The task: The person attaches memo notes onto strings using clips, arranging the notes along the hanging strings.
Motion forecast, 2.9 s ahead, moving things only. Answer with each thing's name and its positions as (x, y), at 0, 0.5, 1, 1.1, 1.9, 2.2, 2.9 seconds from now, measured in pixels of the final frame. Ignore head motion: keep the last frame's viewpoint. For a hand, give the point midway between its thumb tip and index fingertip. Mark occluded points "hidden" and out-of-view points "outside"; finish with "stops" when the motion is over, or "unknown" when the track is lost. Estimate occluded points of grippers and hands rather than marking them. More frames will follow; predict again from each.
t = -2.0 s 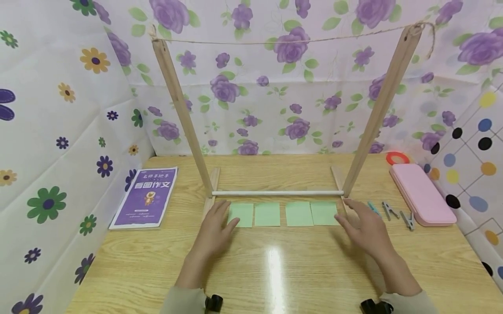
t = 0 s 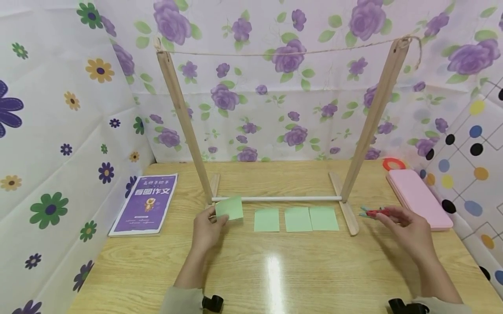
green memo note: (229, 209) (231, 195) (224, 179) (223, 175) (206, 133) (203, 121) (197, 104)
red clothespin: (378, 213) (362, 194) (330, 174) (326, 170) (281, 125) (257, 98) (212, 42)
left hand: (224, 210) (220, 199) (212, 182) (210, 177) (192, 144) (189, 134) (184, 118)
right hand: (374, 210) (363, 192) (332, 171) (328, 166) (282, 121) (260, 93) (209, 26)

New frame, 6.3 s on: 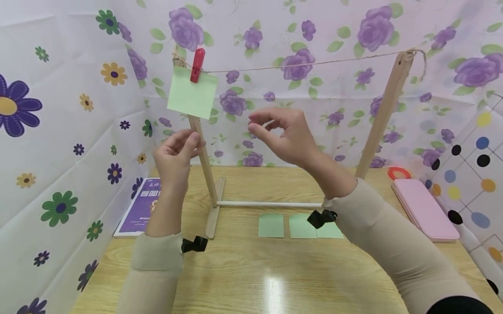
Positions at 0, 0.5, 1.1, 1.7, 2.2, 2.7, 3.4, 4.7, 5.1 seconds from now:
green memo note: (271, 226) (271, 226) (271, 226) (271, 226) (271, 226) (271, 230) (267, 232) (259, 215) (257, 203)
light blue clothespin: hidden (378, 222) (378, 222) (378, 222) (378, 222) (377, 222) (375, 223) (388, 193) (379, 185)
left hand: (197, 133) (224, 178) (242, 208) (252, 215) (257, 220) (259, 225) (257, 229) (248, 201) (246, 189)
right hand: (247, 125) (280, 167) (312, 194) (344, 199) (367, 202) (364, 219) (362, 219) (381, 189) (372, 182)

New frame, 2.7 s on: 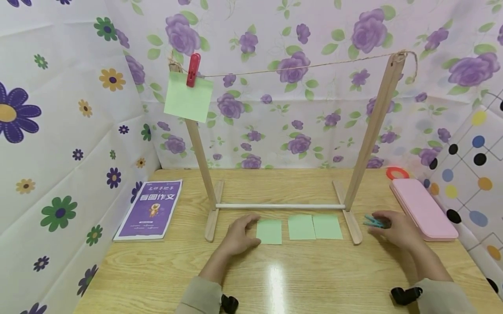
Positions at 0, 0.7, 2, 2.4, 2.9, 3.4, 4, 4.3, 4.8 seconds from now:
green memo note: (269, 232) (266, 233) (257, 217) (254, 205) (256, 194) (259, 175) (256, 159) (254, 154) (253, 151)
light blue clothespin: (375, 222) (373, 223) (384, 193) (374, 185) (359, 175) (337, 160) (310, 138) (297, 121) (281, 87)
left hand: (258, 227) (255, 231) (247, 203) (244, 191) (242, 178) (238, 170) (240, 158) stops
right hand: (363, 219) (361, 220) (378, 189) (368, 182) (355, 172) (334, 157) (307, 134) (295, 118) (279, 82)

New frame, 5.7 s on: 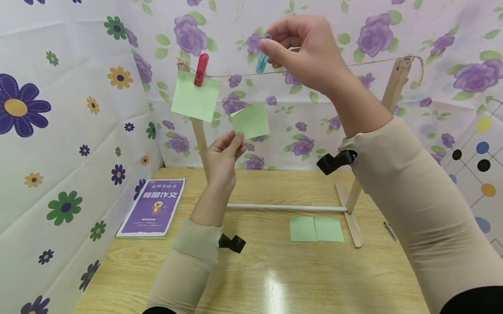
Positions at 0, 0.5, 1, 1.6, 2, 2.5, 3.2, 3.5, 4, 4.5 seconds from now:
green memo note: (251, 122) (251, 119) (248, 110) (248, 102) (246, 102) (245, 101) (245, 107) stops
light blue clothespin: (263, 55) (253, 61) (248, 68) (245, 73) (243, 75) (244, 76) (244, 82) stops
left hand: (239, 134) (232, 124) (229, 120) (228, 115) (227, 115) (226, 115) (227, 118) (228, 120) (231, 126) (242, 155)
right hand: (258, 49) (245, 49) (238, 53) (235, 60) (234, 65) (235, 68) (241, 47) (260, 74) (290, 138) (306, 170)

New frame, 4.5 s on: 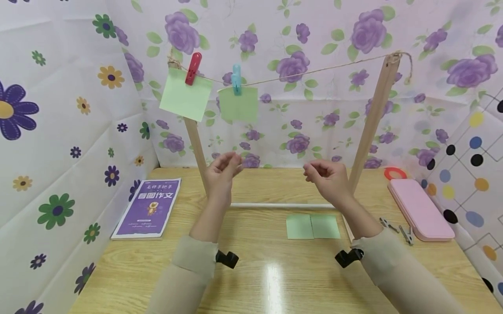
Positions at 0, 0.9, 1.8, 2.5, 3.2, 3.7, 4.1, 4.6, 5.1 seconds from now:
green memo note: (299, 227) (299, 227) (299, 227) (298, 227) (293, 232) (282, 235) (277, 225) (278, 218) (280, 200)
gray clothespin: (387, 225) (387, 225) hidden (384, 223) (380, 226) (380, 226) (382, 217) (382, 204) (379, 188)
left hand: (236, 154) (266, 208) (280, 220) (287, 225) (283, 228) (274, 225) (273, 218) (271, 216) (271, 205)
right hand: (300, 168) (333, 196) (375, 213) (376, 222) (369, 225) (371, 227) (377, 216) (378, 205) (378, 188)

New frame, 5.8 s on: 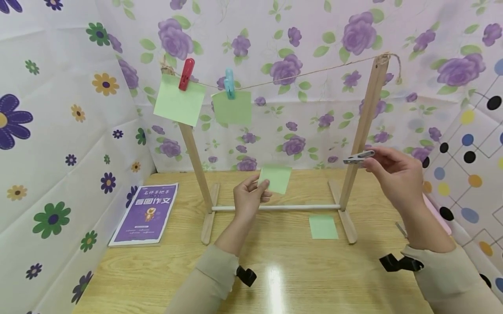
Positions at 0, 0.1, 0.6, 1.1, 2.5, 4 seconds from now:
green memo note: (275, 180) (276, 178) (284, 162) (285, 143) (278, 114) (278, 109)
gray clothespin: (358, 157) (355, 153) (334, 120) (312, 95) (282, 78) (278, 85)
left hand: (263, 177) (264, 176) (270, 170) (267, 152) (261, 130) (260, 127)
right hand: (360, 155) (356, 151) (334, 119) (311, 89) (274, 67) (268, 77)

